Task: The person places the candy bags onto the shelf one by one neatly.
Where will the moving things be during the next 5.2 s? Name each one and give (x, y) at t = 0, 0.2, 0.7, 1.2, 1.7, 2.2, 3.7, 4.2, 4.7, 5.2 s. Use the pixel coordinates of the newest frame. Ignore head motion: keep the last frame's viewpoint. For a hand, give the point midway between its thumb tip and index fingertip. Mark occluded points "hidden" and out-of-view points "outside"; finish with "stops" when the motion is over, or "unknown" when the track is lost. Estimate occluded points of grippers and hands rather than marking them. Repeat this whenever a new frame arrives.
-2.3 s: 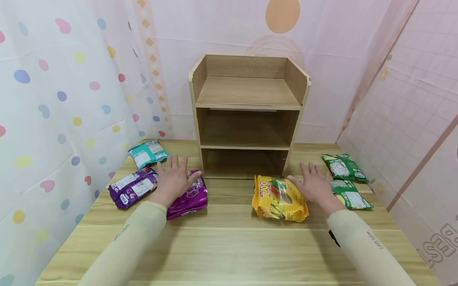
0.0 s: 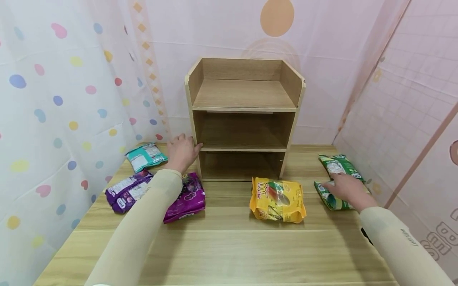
green and yellow candy bag: (333, 197) (333, 196) (334, 195) (334, 195) (323, 189) (322, 188) (320, 178) (319, 170) (317, 169) (318, 182)

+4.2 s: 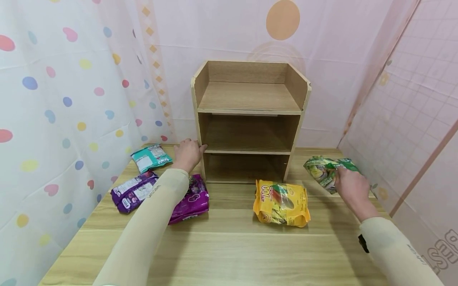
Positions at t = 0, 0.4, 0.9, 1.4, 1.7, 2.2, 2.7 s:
green and yellow candy bag: (323, 173) (322, 173) (323, 185) (323, 197) (323, 198) (322, 197) (324, 189)

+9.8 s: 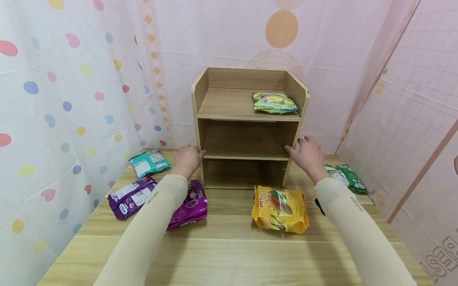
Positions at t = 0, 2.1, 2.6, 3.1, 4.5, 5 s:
purple Fox's berries candy bag: (133, 198) hidden hidden (128, 180) (136, 195) (139, 182)
right hand: (281, 143) (278, 154) stops

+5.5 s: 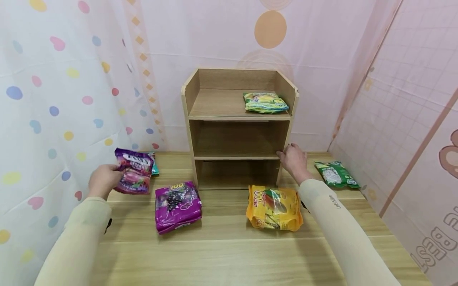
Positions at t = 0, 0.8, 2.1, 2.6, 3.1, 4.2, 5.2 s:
purple Fox's berries candy bag: (134, 172) (150, 132) (209, 100) (217, 106) (215, 107) (216, 101) (216, 101)
left hand: (114, 173) (132, 139) (187, 108) (195, 99) (206, 122) (215, 125) (141, 159)

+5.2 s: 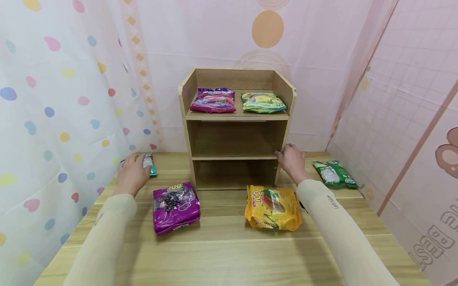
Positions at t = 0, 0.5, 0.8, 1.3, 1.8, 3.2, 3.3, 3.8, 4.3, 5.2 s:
teal Fox's candy bag: (142, 164) (142, 164) (142, 164) (142, 164) (144, 168) (140, 173) (145, 170) (141, 186) (142, 195) hidden
left hand: (138, 160) (142, 178) (142, 185) (143, 186) (137, 180) (131, 183) (125, 175) (117, 169) (115, 191) unknown

